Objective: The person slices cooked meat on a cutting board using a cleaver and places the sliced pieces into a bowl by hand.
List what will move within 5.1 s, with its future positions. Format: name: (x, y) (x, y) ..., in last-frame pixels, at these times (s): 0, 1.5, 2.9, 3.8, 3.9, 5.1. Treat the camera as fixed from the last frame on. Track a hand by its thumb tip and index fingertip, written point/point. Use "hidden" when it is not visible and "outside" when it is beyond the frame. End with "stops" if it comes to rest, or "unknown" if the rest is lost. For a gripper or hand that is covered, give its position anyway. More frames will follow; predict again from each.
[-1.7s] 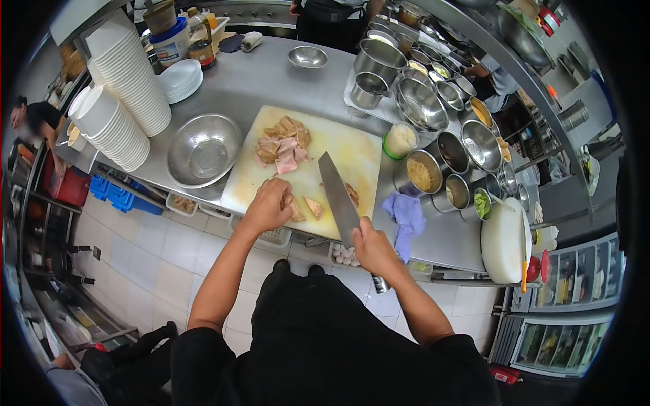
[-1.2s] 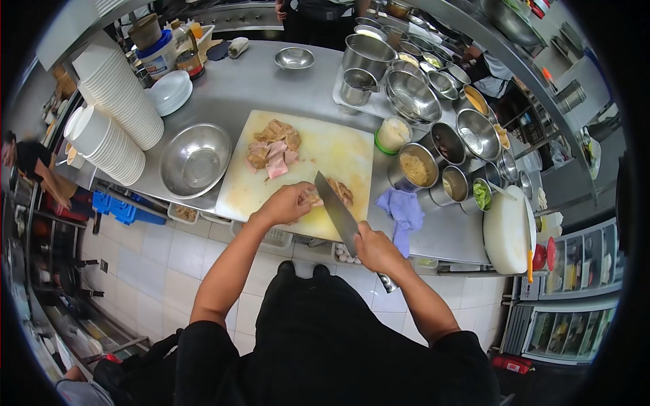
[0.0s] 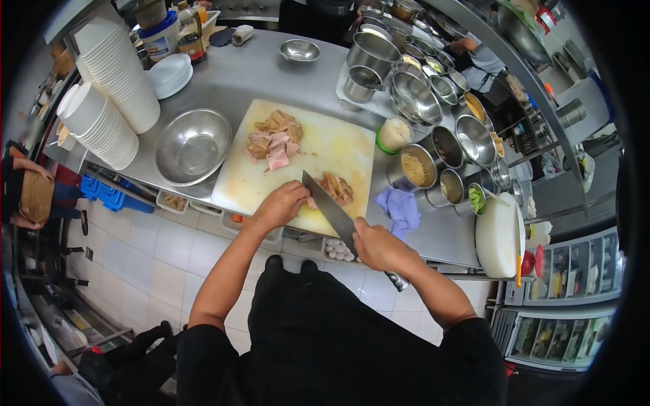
large steel kitchen knife: (333, 215) (344, 207) (326, 206) (332, 212) (329, 213) (323, 213)
right hand: (359, 237)/(363, 233) (363, 229)/(367, 223) (350, 236)/(354, 230) (352, 233)/(358, 230) (350, 235)/(357, 231) (345, 240)/(350, 235)

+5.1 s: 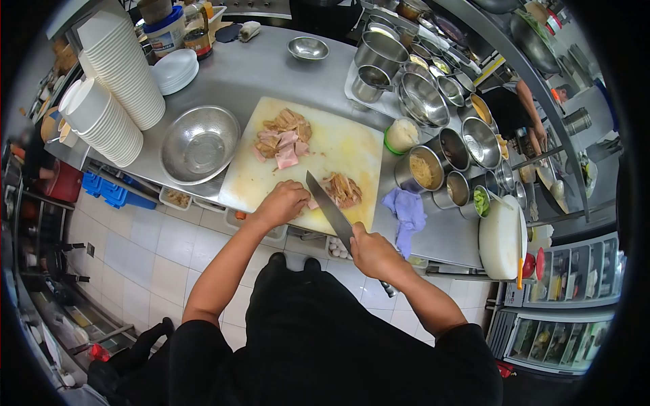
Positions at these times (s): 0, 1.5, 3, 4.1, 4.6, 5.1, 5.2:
large steel kitchen knife: (333, 214) (328, 214) (337, 218) (314, 208) stops
left hand: (302, 205)/(306, 200) (302, 201)/(307, 198) (287, 210)/(290, 201) (296, 203)/(299, 200) stops
right hand: (355, 242)/(360, 237) (345, 237)/(352, 236) (358, 244)/(362, 241) (342, 237)/(341, 230) (340, 235)/(339, 226) (340, 233)/(338, 225) (347, 235)/(344, 227)

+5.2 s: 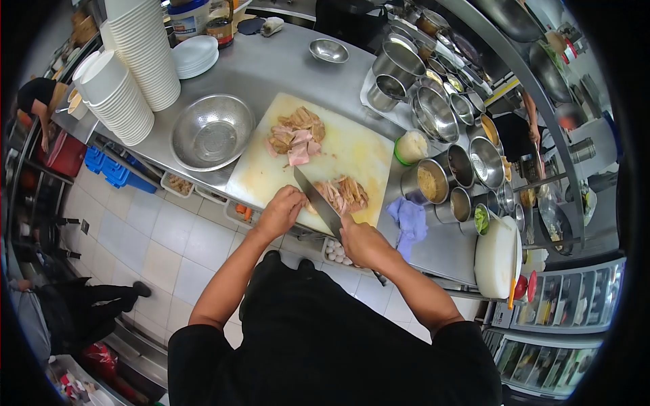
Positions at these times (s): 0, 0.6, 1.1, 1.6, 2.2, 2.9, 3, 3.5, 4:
large steel kitchen knife: (322, 207) (344, 199) (369, 206) (339, 218) (341, 213) (334, 207) (334, 210) stops
long tan strip of cooked meat: hidden hidden (319, 188) (299, 187) (310, 204) (296, 205) (299, 206) (313, 206) (311, 207)
left hand: (303, 203)/(304, 200) (301, 208)/(300, 202) (319, 198)/(314, 182) (292, 191)/(276, 173) (303, 211)/(299, 195) (303, 214)/(295, 198) (297, 210)/(294, 192) (308, 207)/(310, 199) (306, 206)/(309, 201)
right hand: (353, 238)/(350, 229) (361, 229)/(366, 222) (382, 235)/(385, 234) (360, 238)/(365, 236) (365, 243)/(366, 237) (352, 229)/(356, 225) (354, 232)/(358, 228) (361, 241)/(362, 233) (361, 242)/(360, 234)

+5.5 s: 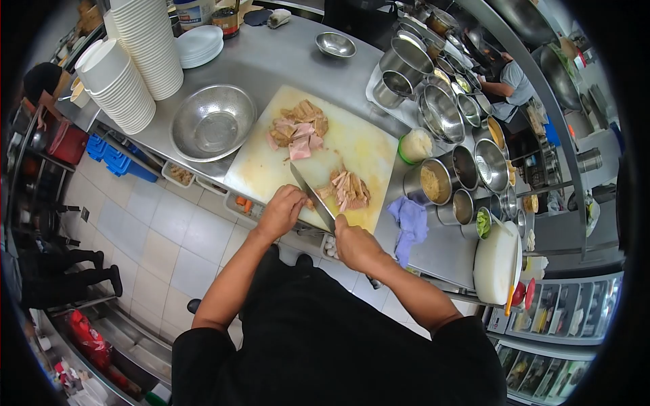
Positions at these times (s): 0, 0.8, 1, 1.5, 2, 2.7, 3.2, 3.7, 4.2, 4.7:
large steel kitchen knife: (318, 203) (325, 209) (322, 209) (343, 194) (381, 201) (343, 214) (347, 213) (334, 207) (333, 207) (338, 212)
left hand: (302, 201)/(305, 198) (301, 203)/(303, 199) (300, 203)/(303, 199) (302, 198)/(301, 190) (332, 192)/(326, 184) (307, 192)/(300, 185) (317, 200)/(319, 195) stops
right hand: (343, 237)/(345, 230) (351, 236)/(355, 231) (354, 240)/(352, 232) (353, 231)/(359, 228) (384, 233)/(389, 230) (358, 240)/(361, 238) (367, 240)/(371, 237) (361, 244)/(360, 236) (355, 239)/(359, 236) (363, 238)/(364, 233)

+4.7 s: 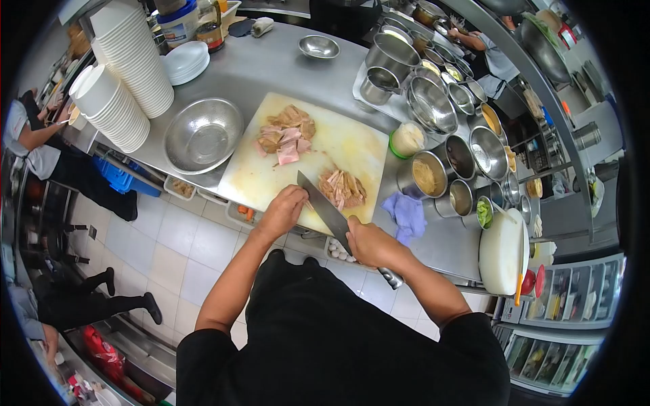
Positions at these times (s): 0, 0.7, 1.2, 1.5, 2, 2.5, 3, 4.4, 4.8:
large steel kitchen knife: (327, 212) (328, 209) (331, 203) (323, 227) (336, 213) stops
pink slab of cooked meat: (287, 153) (287, 153) (287, 153) (287, 153) (297, 196) (302, 200) (300, 198) (304, 205) (304, 212)
left hand: (303, 200)/(306, 196) (302, 199)/(304, 195) (297, 189)/(295, 180) (285, 162)/(274, 155) (299, 207)/(295, 196) (305, 209)/(303, 182) (298, 203)/(294, 187) (301, 206)/(304, 189) (295, 215)/(301, 206)
right hand: (353, 237)/(355, 232) (355, 236)/(361, 229) (351, 230)/(357, 224) (346, 246)/(353, 246) (353, 239)/(358, 241) (351, 239)/(357, 238) (353, 240)/(358, 240) (354, 237)/(358, 231) (353, 239)/(358, 235)

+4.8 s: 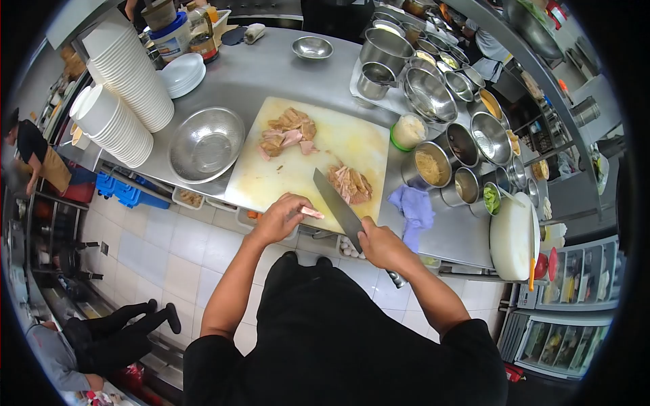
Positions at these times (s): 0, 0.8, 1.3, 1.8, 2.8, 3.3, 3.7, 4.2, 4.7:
large steel kitchen knife: (339, 209) (338, 209) (333, 209) (323, 200) (322, 201) (317, 200) (314, 199) (331, 207) (334, 211)
left hand: (302, 216)/(307, 206) (308, 201)/(309, 190) (311, 202)/(312, 199) (309, 202)/(311, 198) stops
right hand: (360, 235)/(366, 230) (358, 233)/(364, 229) (360, 237)/(365, 232) (351, 229)/(352, 222) (348, 227)/(351, 221) (341, 223)/(348, 219) (340, 224)/(344, 218) (353, 229)/(358, 223) (356, 232)/(365, 228)

